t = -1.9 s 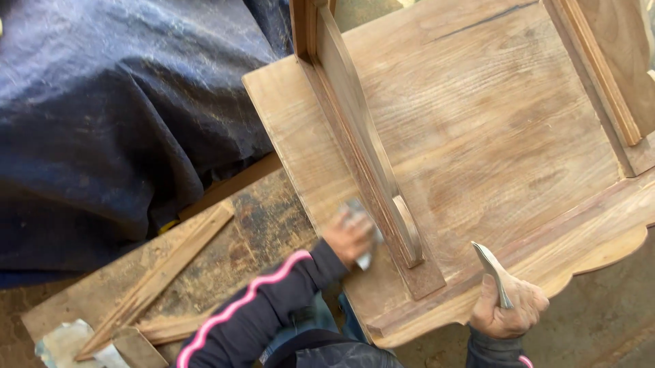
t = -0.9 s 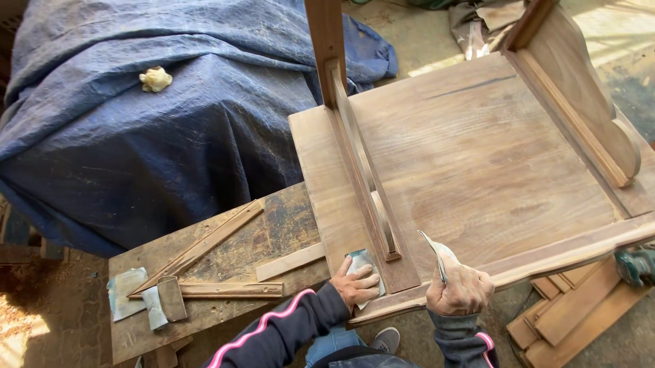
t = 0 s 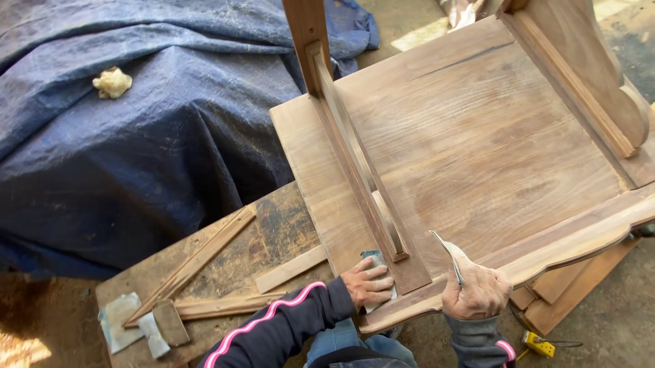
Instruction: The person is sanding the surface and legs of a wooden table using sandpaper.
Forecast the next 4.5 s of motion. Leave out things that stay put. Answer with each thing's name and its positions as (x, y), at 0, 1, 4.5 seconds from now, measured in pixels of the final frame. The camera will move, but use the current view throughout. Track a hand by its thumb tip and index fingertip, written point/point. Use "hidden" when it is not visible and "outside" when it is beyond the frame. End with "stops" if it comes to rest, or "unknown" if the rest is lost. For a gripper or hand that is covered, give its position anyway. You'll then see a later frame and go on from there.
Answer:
blue-edged folded sandpaper: (378, 277) (356, 256) (321, 147)
left hand: (367, 298)/(386, 291) (348, 255)/(363, 251) (331, 159)/(330, 150)
right hand: (457, 264)/(458, 247) (451, 259)/(455, 249) (459, 279)/(462, 273)

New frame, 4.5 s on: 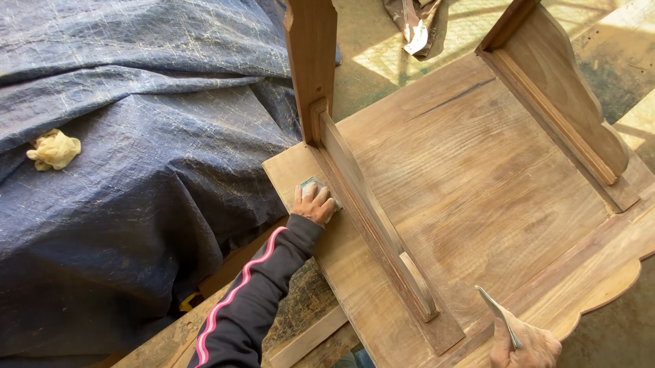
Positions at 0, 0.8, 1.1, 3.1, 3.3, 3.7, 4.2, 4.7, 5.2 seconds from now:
blue-edged folded sandpaper: (318, 196) (374, 283) (335, 233) (320, 190) (296, 154) (346, 229) (340, 228) (354, 251) (366, 272)
grey-white folded sandpaper: (500, 316) (492, 309) (491, 307) hidden hidden hidden (492, 300) stops
left hand: (330, 207)/(329, 199) (388, 295)/(383, 289) (346, 241)/(344, 231) (324, 194)/(327, 186) (308, 163)/(306, 155) (355, 240)/(355, 226) (349, 237)/(350, 224) (361, 265)/(367, 255) (373, 283)/(384, 276)
right hand: (501, 338)/(504, 332) (492, 310)/(495, 301) (489, 307)/(494, 299) unknown

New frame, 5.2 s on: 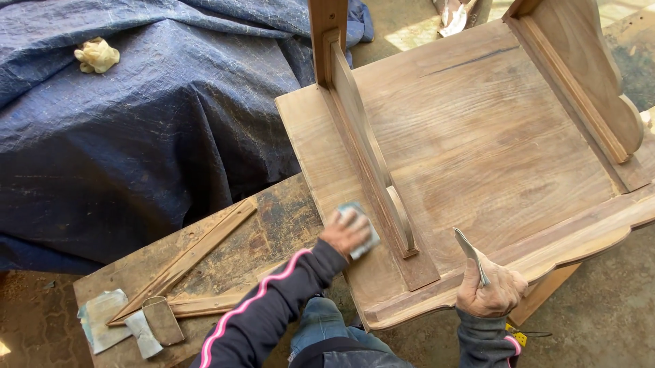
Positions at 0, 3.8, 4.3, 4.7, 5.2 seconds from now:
blue-edged folded sandpaper: (356, 229) (322, 160) (331, 150) (327, 138) (324, 162)
left hand: (362, 241)/(372, 234) (327, 164)/(328, 146) (334, 159)/(341, 147) (336, 157)/(341, 141) (334, 181)/(338, 167)

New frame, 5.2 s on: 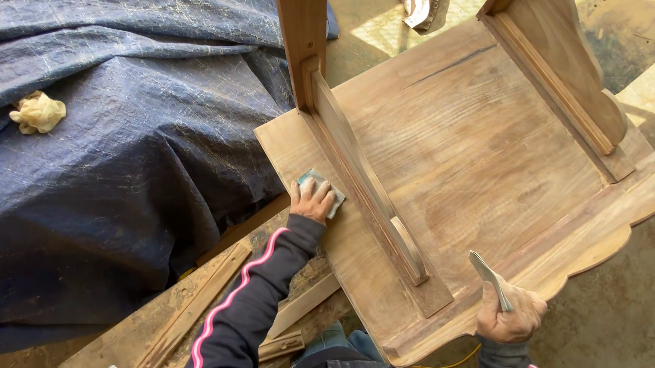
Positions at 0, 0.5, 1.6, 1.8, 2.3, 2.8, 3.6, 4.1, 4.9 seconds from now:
blue-edged folded sandpaper: (320, 192) (361, 234) (364, 253) (390, 287) (383, 286) (361, 290) (333, 267) (348, 273) (373, 290)
left hand: (334, 210)/(337, 196) (373, 258)/(377, 247) (373, 272)/(388, 262) (395, 299)/(406, 294) (376, 292)/(390, 285) (359, 296)/(369, 288) (343, 287)/(352, 273) (351, 294)/(363, 278) (368, 290)/(380, 282)

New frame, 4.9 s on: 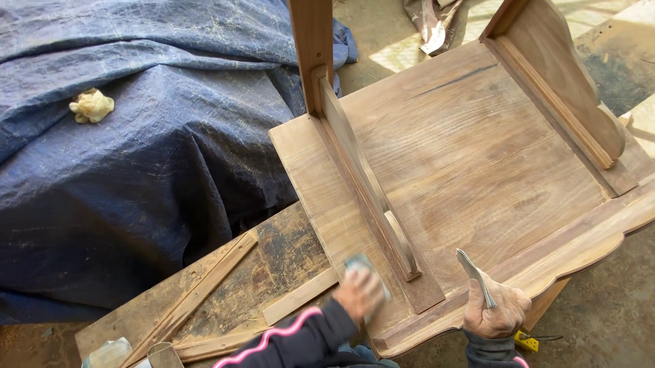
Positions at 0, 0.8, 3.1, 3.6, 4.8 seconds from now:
blue-edged folded sandpaper: (366, 283) (330, 206) (315, 162) (313, 159) (310, 160)
grey-white folded sandpaper: (477, 277) (478, 281) (406, 281) (329, 213) (371, 235)
left hand: (362, 284)/(373, 275) (340, 228)/(353, 214) (321, 181)/(329, 162) (320, 178)/(326, 159) (317, 176)/(324, 158)
right hand: (474, 278)/(478, 271) (474, 280)/(480, 275) (399, 307)/(396, 288) (338, 219)/(327, 198) (367, 252)/(372, 221)

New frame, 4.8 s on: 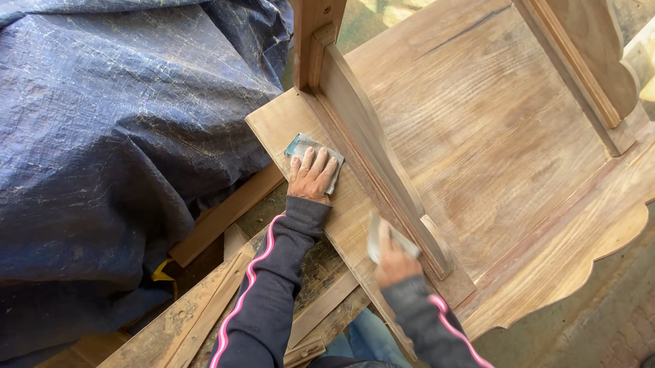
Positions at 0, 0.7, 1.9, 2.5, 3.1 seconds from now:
blue-edged folded sandpaper: (314, 160) (315, 163) (312, 162) (314, 208) (297, 358)
grey-white folded sandpaper: (390, 240) (418, 292) (393, 282) (381, 258) (397, 272)
left hand: (324, 180)/(332, 157) (324, 180)/(333, 158) (321, 180)/(331, 159) (315, 230)/(331, 206) (314, 360)/(312, 342)
right hand: (387, 259)/(390, 225) (410, 305)/(418, 270) (386, 292)/(397, 261) (385, 282)/(374, 250) (399, 293)/(388, 263)

